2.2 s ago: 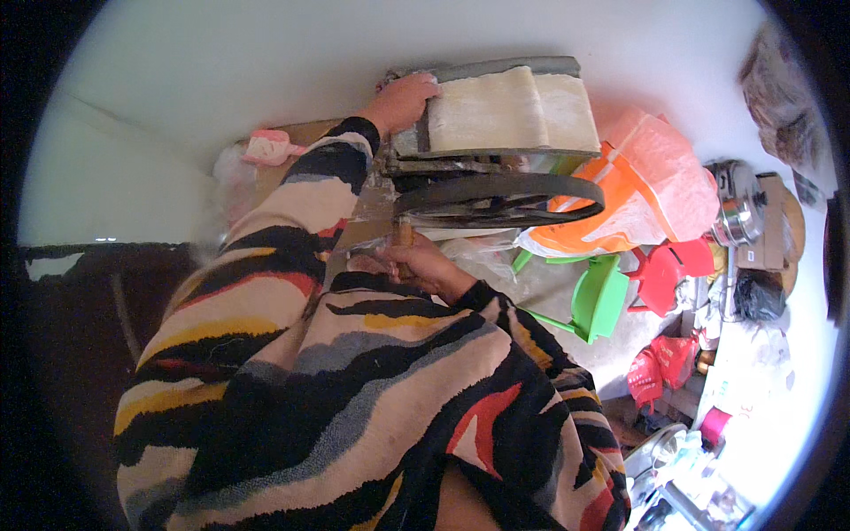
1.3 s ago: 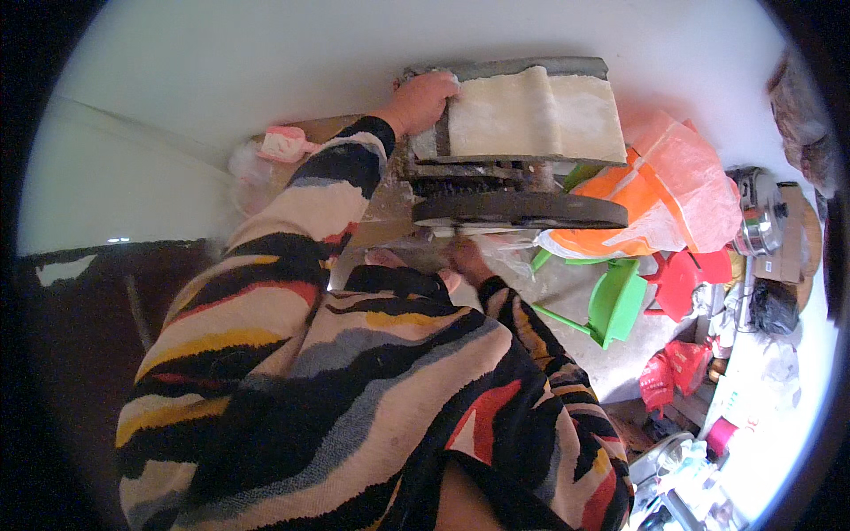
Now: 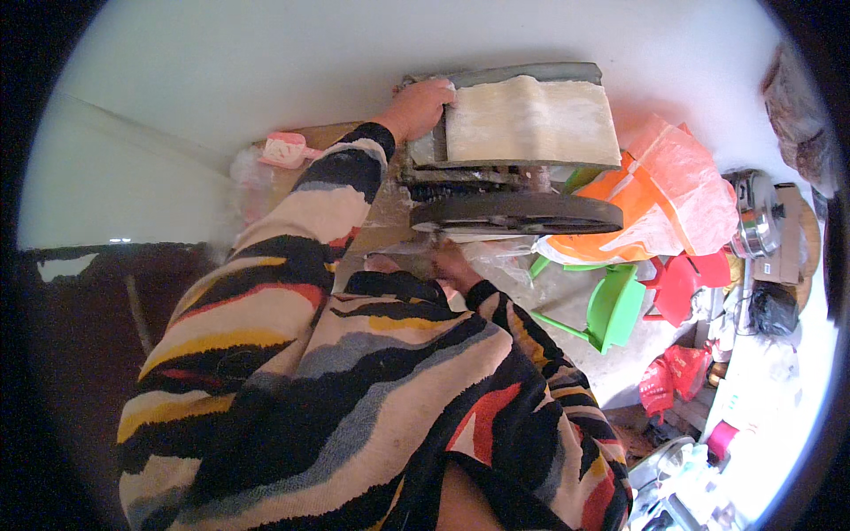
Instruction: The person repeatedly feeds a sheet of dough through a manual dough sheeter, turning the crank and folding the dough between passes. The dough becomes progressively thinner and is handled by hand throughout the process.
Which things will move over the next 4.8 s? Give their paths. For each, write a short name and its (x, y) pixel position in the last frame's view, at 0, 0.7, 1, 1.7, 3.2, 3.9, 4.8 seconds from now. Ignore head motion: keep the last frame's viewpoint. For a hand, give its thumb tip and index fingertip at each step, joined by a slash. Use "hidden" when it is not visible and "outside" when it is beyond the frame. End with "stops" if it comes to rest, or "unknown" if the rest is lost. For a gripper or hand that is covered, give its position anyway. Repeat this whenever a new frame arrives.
right hand: (425, 254)/(426, 254) (593, 248)/(600, 246) (490, 258)/(489, 253) (586, 251)/(589, 243) (528, 258)/(536, 241) (517, 260)/(523, 251) (400, 259)/(403, 256)

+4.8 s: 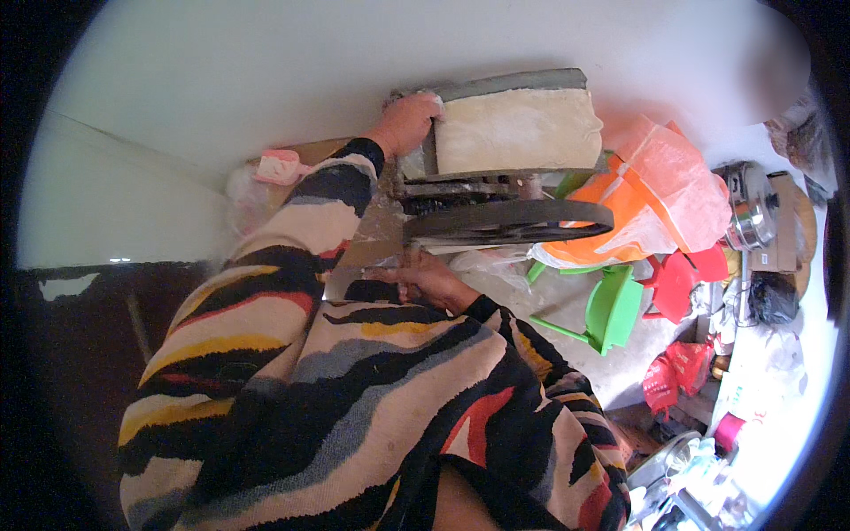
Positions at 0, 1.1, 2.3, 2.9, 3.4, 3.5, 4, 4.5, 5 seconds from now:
right hand: (396, 271)/(399, 269) (416, 269)/(418, 269) (417, 277)/(419, 276) (588, 252)/(595, 249) (421, 270)/(424, 271) (397, 272)/(400, 275) (590, 254)/(595, 250) (420, 269)/(423, 270) (545, 258)/(542, 252)

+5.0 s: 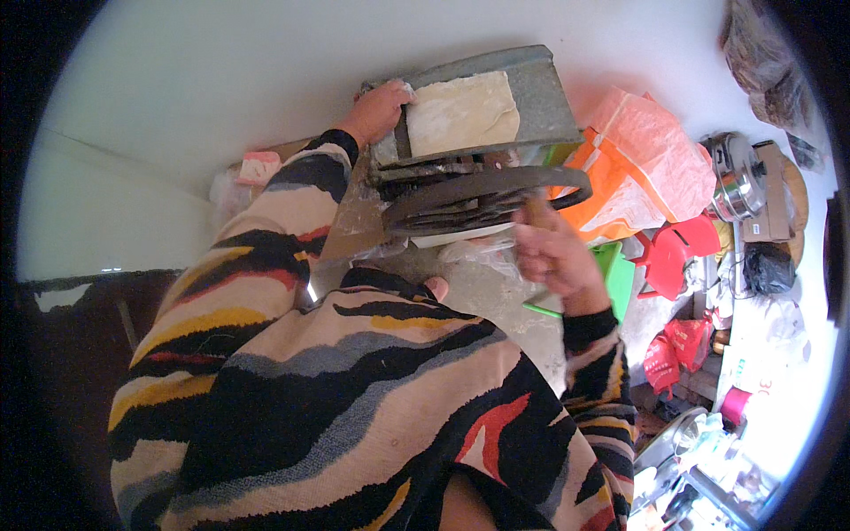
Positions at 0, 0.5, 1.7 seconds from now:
dark crank wheel with wooden handle: (486, 200) (491, 222) (491, 216)
right hand: (521, 228)/(519, 223) (483, 257)/(481, 250) (520, 239)/(526, 230)

